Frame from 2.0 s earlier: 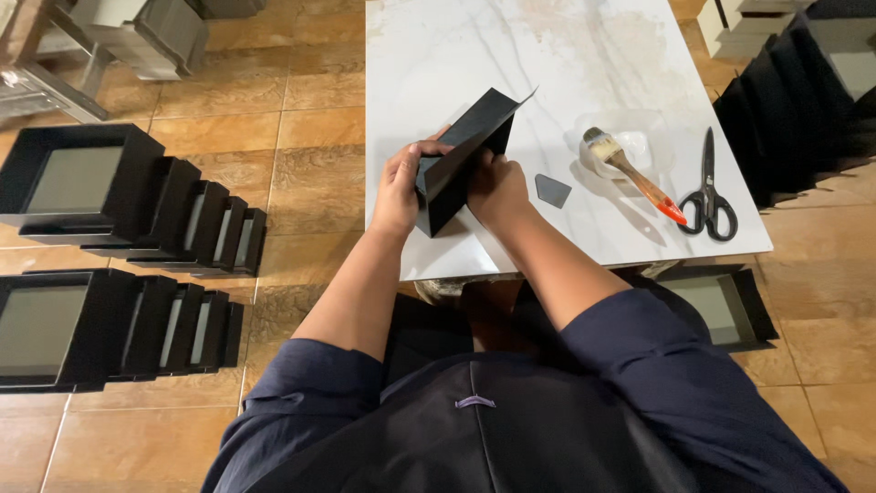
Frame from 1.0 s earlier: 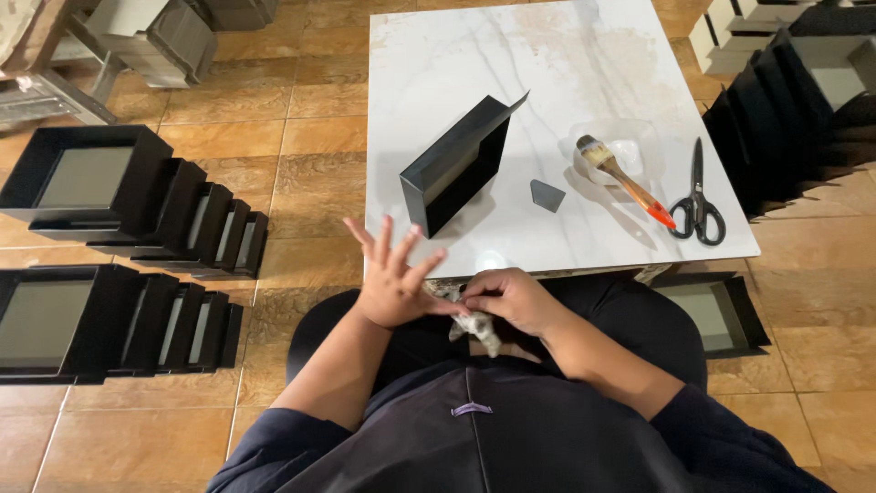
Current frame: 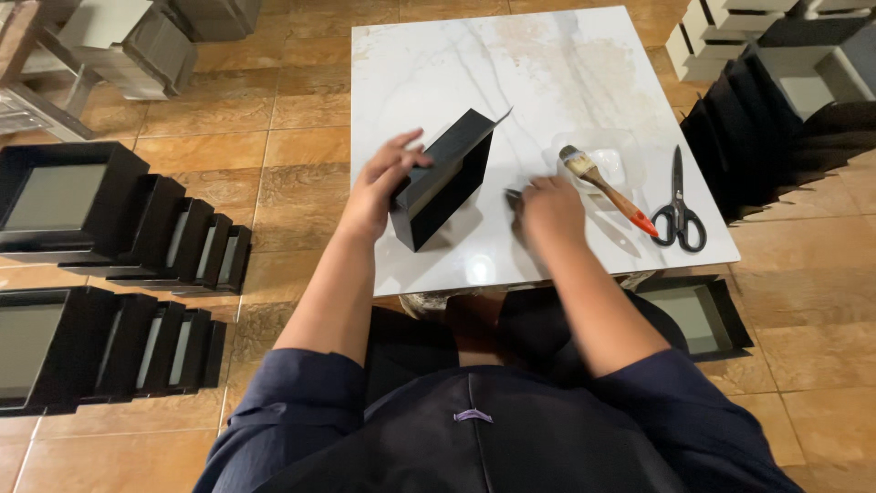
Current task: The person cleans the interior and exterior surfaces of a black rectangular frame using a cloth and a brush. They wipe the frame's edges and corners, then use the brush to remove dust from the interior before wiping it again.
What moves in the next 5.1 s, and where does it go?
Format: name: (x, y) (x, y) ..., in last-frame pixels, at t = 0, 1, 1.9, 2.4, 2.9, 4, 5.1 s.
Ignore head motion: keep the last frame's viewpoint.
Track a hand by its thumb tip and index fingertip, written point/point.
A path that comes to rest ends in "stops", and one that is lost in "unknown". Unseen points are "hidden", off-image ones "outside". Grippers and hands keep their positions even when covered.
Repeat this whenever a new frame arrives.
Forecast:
crumpled gray cloth: (546, 222) (530, 199) stops
small gray scraper card: (515, 200) (442, 222) (490, 171) (485, 161) (477, 162) (481, 176) hidden
left hand: (410, 162)/(428, 161) (401, 187)/(422, 170) stops
right hand: (517, 205)/(523, 201) (436, 238)/(433, 239) (482, 161)/(486, 166) (487, 166)/(486, 163) (474, 161)/(477, 157) (478, 192)/(490, 190) (454, 194)/(464, 189)

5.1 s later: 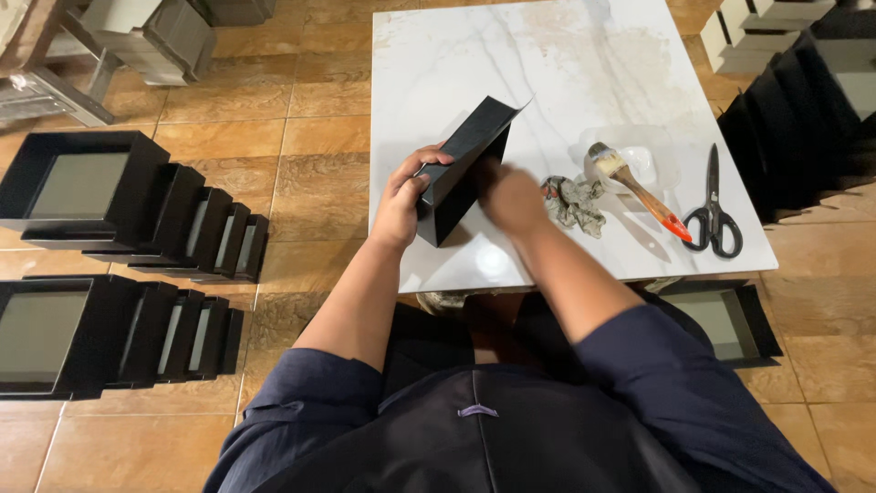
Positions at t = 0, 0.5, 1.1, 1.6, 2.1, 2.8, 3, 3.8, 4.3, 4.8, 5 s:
black rectangular box frame: (465, 167) (466, 167) (466, 170) (450, 179) (443, 181) (439, 182) (439, 179) (441, 181) (442, 179) (443, 180) (454, 175)
left hand: (427, 181)/(448, 162) (422, 180)/(448, 162) (413, 185)/(440, 171) (404, 213)/(418, 196) (381, 223)/(408, 204) (379, 229)/(406, 209) (380, 228)/(407, 208) (383, 226)/(411, 205) (385, 224)/(413, 202) (386, 222)/(414, 202) (396, 211)/(425, 191)
right hand: (477, 189)/(487, 184) (481, 188)/(486, 181) (442, 231)/(449, 238) (452, 220)/(447, 217) (440, 234)/(445, 231) (445, 240)/(453, 250) (431, 249)/(439, 256) (438, 244)/(447, 250) (434, 238)/(441, 244) (443, 250)/(448, 252) (451, 226)/(455, 224)

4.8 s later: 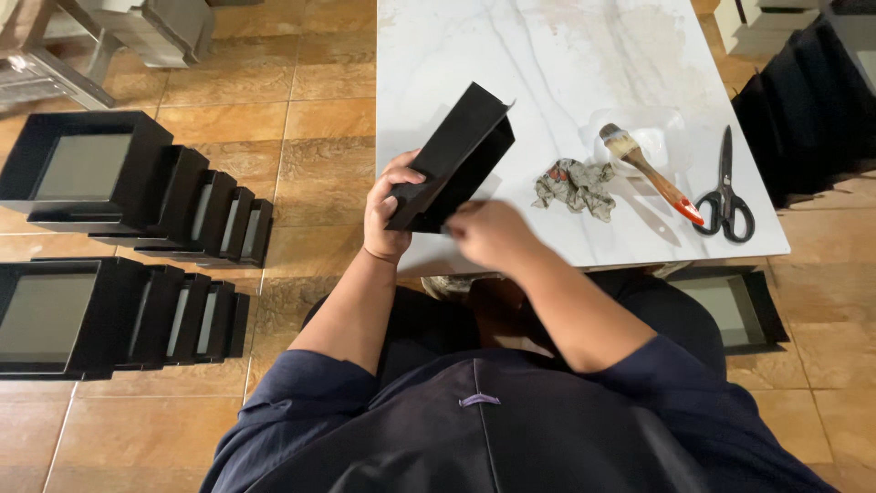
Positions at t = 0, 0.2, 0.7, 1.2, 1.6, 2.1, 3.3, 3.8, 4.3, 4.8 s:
black rectangular box frame: (452, 160) (463, 155) (476, 153) stops
small gray scraper card: hidden hidden hidden hidden hidden hidden (523, 150) (505, 176) (488, 206) (472, 234)
left hand: (394, 203)/(422, 183) (403, 192)/(433, 171) (426, 168)/(454, 149) (431, 162)/(457, 146) stops
right hand: (450, 233)/(455, 235) (458, 209)/(462, 207) (454, 214)/(461, 210) (487, 165)/(495, 162) (487, 164)/(496, 159) (462, 217)/(465, 208) (519, 140)/(520, 147) (509, 181)/(510, 171) (449, 217)/(455, 209) (466, 221)/(461, 218)

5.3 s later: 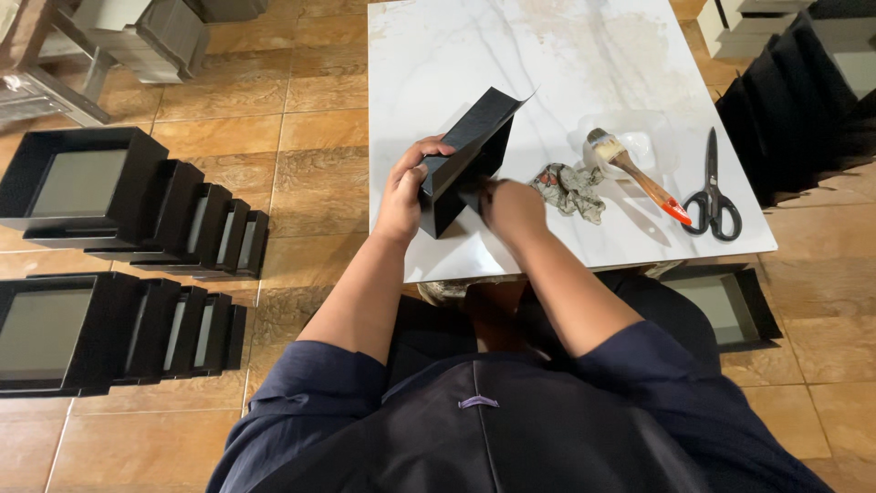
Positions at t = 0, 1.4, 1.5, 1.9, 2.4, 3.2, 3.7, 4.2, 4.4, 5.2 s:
black rectangular box frame: (468, 160) (469, 163) (471, 162) (469, 164) (407, 162) (454, 206) (463, 198) (459, 188) (455, 188) (440, 200)
small gray scraper card: (472, 201) (475, 198) (496, 169) (492, 167) (522, 188) (525, 191) stops
wooden brush with orange tip: (639, 177) (639, 177) (639, 177) (639, 177) (639, 177) (639, 177) (649, 179) (798, 75) (753, 115) (672, 130)
left hand: (424, 169)/(447, 153) (423, 172)/(450, 156) (424, 172)/(451, 154) (423, 171)/(450, 153) (365, 206)/(370, 187) (442, 240)/(402, 195) (444, 243)/(402, 202) (420, 233)/(406, 206) (419, 235)/(403, 206) (414, 245)/(394, 207)
right hand: (476, 200)/(483, 199) (481, 213)/(488, 216) (498, 180)/(509, 183) (485, 179)/(502, 181) (515, 204)/(516, 188) (482, 165)/(460, 148) (656, 203)/(667, 188) (802, 115)/(819, 112) (805, 130)/(765, 147) (674, 122)/(672, 123)

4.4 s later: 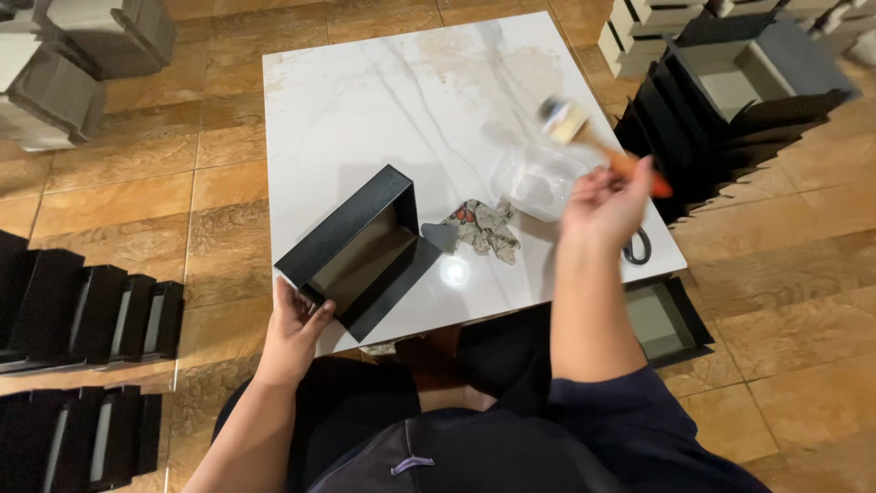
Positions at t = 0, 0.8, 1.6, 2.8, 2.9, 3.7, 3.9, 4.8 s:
black rectangular box frame: (353, 251) (330, 271) stops
wooden brush with orange tip: (604, 148) (535, 171) (575, 179) (334, 309) (344, 314) (371, 297) (375, 291) (383, 274)
left hand: (321, 308)/(299, 280) (306, 327)/(279, 288) (308, 323)/(268, 283) (303, 317)/(276, 280) stops
right hand: (649, 157)/(622, 175) (537, 164)/(537, 163) (609, 171)/(601, 178) (331, 308)/(325, 306) (343, 310)/(338, 311) (366, 293)/(368, 292) (371, 292)/(368, 289) (386, 271)/(382, 268)

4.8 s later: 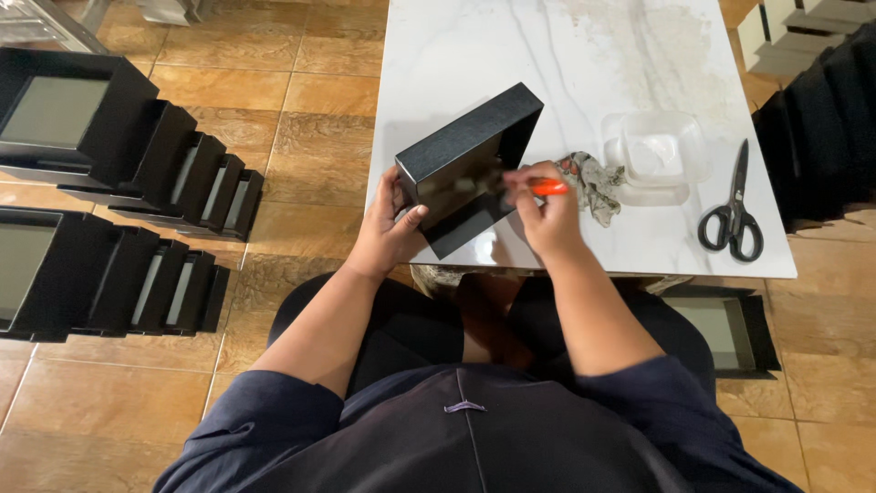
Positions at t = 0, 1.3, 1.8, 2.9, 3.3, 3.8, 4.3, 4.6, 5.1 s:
black rectangular box frame: (467, 166) (463, 163) (464, 162) (466, 168) (469, 165) (468, 168) (468, 169) (468, 169) (437, 162)
wooden brush with orange tip: (517, 186) (477, 205) (476, 185) (524, 192) (482, 207) (482, 211) (521, 207) (538, 203) (664, 185)
left hand: (427, 206)/(410, 164) (425, 205)/(408, 162) (427, 204)/(410, 161) (427, 204)/(408, 165) (427, 204)/(409, 163) (428, 204)/(410, 164) (428, 205)/(410, 163) (427, 205)/(409, 165) (382, 185)/(379, 189)
right hand: (518, 185)/(515, 182) (469, 229)/(466, 202) (464, 205)/(467, 189) (513, 189)/(506, 193) (472, 206)/(465, 203) (477, 201)/(467, 210) (514, 207)/(510, 210) (512, 198)/(507, 207) (694, 191)/(673, 195)

